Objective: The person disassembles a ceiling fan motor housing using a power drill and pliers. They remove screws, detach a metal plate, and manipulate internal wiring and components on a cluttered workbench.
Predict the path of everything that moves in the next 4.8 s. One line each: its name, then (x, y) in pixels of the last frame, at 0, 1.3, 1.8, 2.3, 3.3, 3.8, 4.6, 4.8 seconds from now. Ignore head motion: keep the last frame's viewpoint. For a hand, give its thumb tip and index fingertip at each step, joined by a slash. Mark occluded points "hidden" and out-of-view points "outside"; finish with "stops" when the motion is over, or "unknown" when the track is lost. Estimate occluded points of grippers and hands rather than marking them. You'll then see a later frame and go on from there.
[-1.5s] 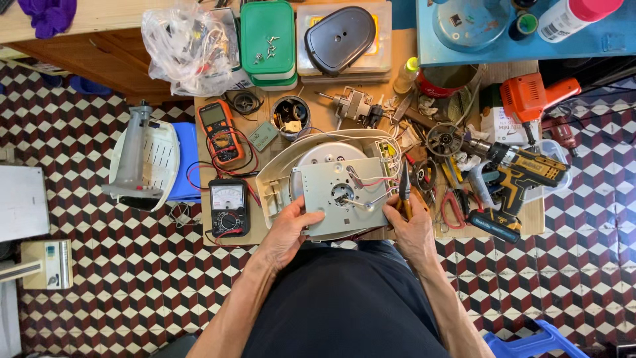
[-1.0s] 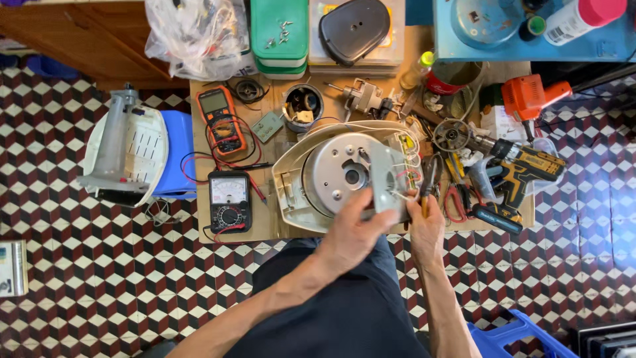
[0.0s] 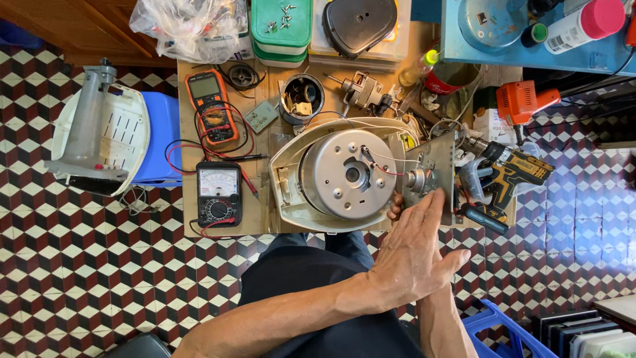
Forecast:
grey metal mounting plate with wiring: (435, 179) (429, 171) (433, 168) (435, 165) (442, 166) (439, 166) (447, 179) (460, 181)
orange-handled pliers: hidden (437, 220) (433, 219) (430, 218) (429, 218) (426, 218) (438, 204) (441, 201)
left hand: (463, 258)/(434, 191) (390, 232)/(385, 189) (392, 220)/(382, 185) (393, 215)/(385, 185) (382, 212)/(375, 192) (394, 218)/(385, 201) (471, 226)/(432, 174) (505, 220)/(475, 171)
right hand: (425, 204)/(417, 202) (444, 189)/(438, 191) (445, 189)/(439, 191) (446, 187)/(436, 190) (445, 188)/(434, 190) (442, 189)/(432, 190) (437, 193)/(429, 182) (459, 206)/(437, 185)

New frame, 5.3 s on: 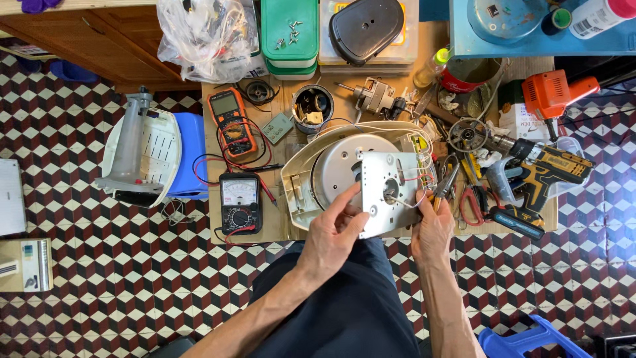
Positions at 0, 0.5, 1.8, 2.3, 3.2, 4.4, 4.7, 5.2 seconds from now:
grey metal mounting plate with wiring: (390, 191) (372, 179) (387, 176) (385, 174) (381, 176) (381, 178) (381, 176) (374, 178)
orange-handled pliers: (442, 191) (426, 184) (452, 191) (447, 186) (445, 187) (441, 190) (438, 194) (431, 199)
left hand: (367, 219)/(362, 186) (340, 207)/(321, 169) (351, 180)/(346, 147) (348, 169)/(341, 151) (353, 159)/(352, 153) (353, 179)/(348, 153) (349, 171)/(343, 150) (344, 185)/(330, 175)
right hand: (422, 192)/(425, 191) (415, 191)/(417, 188) (432, 194)/(442, 189) (429, 190)/(433, 191) (427, 189)/(430, 187) (427, 187)/(431, 185) (424, 192)/(428, 187) (422, 195)/(424, 193)

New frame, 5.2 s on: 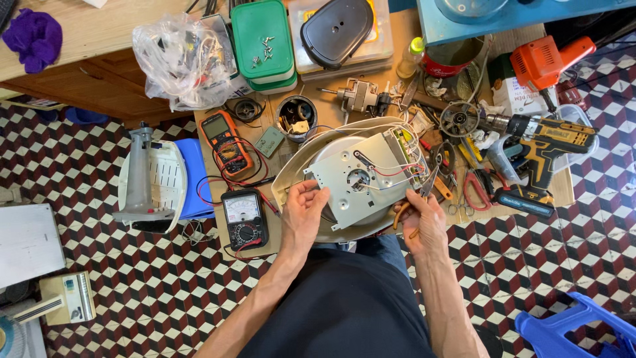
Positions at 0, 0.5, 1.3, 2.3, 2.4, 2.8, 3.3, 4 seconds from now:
grey metal mounting plate with wiring: (360, 180) (363, 181) (376, 180) (377, 177) (377, 177) (377, 181) stops
orange-handled pliers: (421, 194) (424, 199) (467, 191) (470, 150) (471, 150) hidden hidden hidden
left hand: (326, 191)/(315, 182) (344, 186)/(352, 182) (355, 182)/(360, 178) (357, 179)/(359, 173) (356, 178)/(358, 171) (358, 181)/(361, 172) (351, 180)/(355, 169) (353, 185)/(359, 182)
right hand: (412, 191)/(414, 189) (414, 197)/(417, 190) (455, 191)/(453, 192) (462, 164)/(474, 144) (465, 160)/(476, 143) (445, 118)/(450, 103) (258, 63)/(254, 55) (251, 73)/(248, 69)

